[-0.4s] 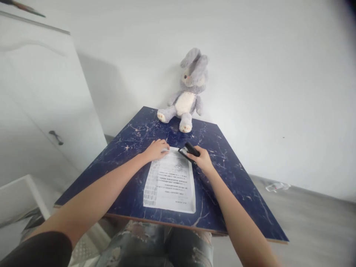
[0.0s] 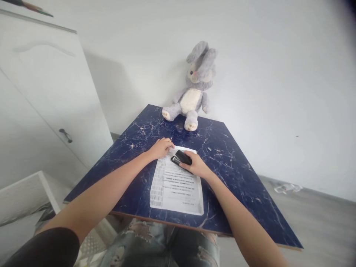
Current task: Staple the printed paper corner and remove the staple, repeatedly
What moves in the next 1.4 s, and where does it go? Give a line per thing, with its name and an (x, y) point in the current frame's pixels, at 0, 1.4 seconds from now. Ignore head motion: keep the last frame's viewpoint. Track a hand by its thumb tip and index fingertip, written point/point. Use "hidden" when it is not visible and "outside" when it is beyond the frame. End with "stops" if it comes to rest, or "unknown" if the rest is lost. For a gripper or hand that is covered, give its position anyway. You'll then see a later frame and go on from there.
left hand: (170, 147)/(174, 149) (179, 155)/(179, 155)
right hand: (180, 164)/(181, 159) (146, 134)/(144, 132)

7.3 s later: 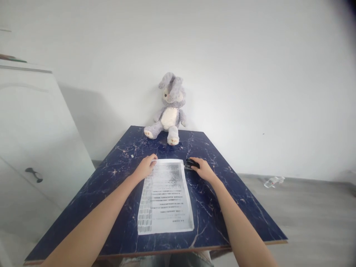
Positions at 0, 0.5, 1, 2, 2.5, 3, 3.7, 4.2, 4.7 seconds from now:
black stapler with orange button: (194, 165) (193, 165) (191, 168) (186, 165) (184, 166) (185, 166) (193, 165) stops
right hand: (193, 167)/(188, 159) (192, 167)/(187, 159) (190, 169)/(184, 162) (182, 165)/(180, 160) (181, 167)/(180, 164) (181, 167)/(180, 161) (193, 169)/(193, 162) (193, 170)/(193, 163) (194, 169)/(193, 165)

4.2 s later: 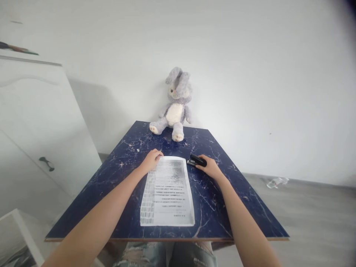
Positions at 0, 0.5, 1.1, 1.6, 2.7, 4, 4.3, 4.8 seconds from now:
black stapler with orange button: (197, 162) (197, 162) (197, 161) (193, 161) (178, 170) (179, 167) (176, 172) (176, 173)
printed white paper: (167, 191) (168, 189) (169, 192) (174, 190) (173, 186) stops
left hand: (159, 156)/(163, 158) (158, 156)/(162, 157) (159, 158)/(165, 156) (168, 165)/(173, 162) (159, 148)/(168, 157) (159, 148)/(160, 146) (174, 164)/(178, 160) (169, 160)/(171, 155)
right hand: (197, 166)/(197, 160) (198, 165)/(198, 162) (198, 165)/(197, 160) (191, 162)/(192, 159) (185, 169)/(180, 164) (181, 173)/(180, 166) (179, 174)/(178, 163) (187, 163)/(187, 162)

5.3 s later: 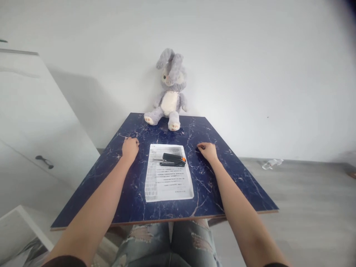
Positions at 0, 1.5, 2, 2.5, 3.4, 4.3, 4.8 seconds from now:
left hand: (137, 143)/(138, 143) (165, 150)/(163, 148) (167, 156)/(166, 155) (168, 157)/(167, 155) (166, 156)/(166, 155) (161, 157)/(162, 155) (167, 156)/(167, 151)
right hand: (201, 148)/(197, 146) (178, 160)/(175, 152) (179, 160)/(176, 152) (179, 160)/(176, 152) (179, 159)/(176, 152) (178, 159)/(176, 151) (174, 158)/(174, 150)

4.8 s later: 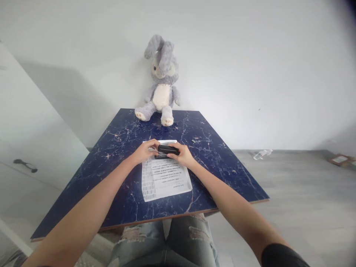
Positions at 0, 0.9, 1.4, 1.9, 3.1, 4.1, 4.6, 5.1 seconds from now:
black stapler with orange button: (167, 152) (197, 165) (144, 168) (164, 165) (194, 150) (192, 152) (187, 152) (192, 153)
printed white paper: (165, 171) (196, 179) (140, 186) (162, 179) (170, 175) (168, 179) (168, 180) (168, 175)
left hand: (160, 153)/(160, 148) (138, 133)/(134, 140) (98, 131)/(97, 141) (135, 132)/(133, 140) (155, 144)/(159, 147) (154, 147)/(155, 148) (155, 146)/(158, 147) (156, 144)/(159, 142)
right hand: (168, 155)/(167, 147) (193, 145)/(191, 141) (136, 146)/(138, 137) (158, 147)/(158, 137) (194, 151)/(192, 150) (186, 144)/(193, 152) (181, 147)/(181, 147) (186, 158)/(184, 151)

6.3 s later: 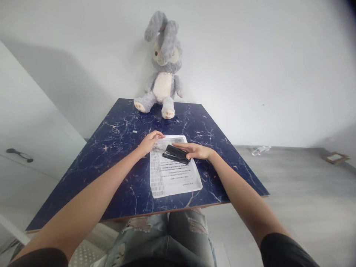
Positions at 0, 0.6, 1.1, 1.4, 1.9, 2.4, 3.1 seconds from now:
black stapler with orange button: (176, 154) (172, 142) (177, 138) (174, 146) stops
left hand: (161, 134)/(163, 137) (165, 138)/(164, 136) (157, 130)/(157, 133) (166, 140)/(166, 140) (173, 147)/(170, 146) (136, 137)/(139, 136) (163, 141)/(165, 138)
right hand: (186, 160)/(172, 146) (177, 148)/(165, 143) (181, 146)/(173, 134) (176, 151)/(172, 140) (173, 150)/(171, 147) (199, 136)/(195, 135) (176, 147)/(173, 140)

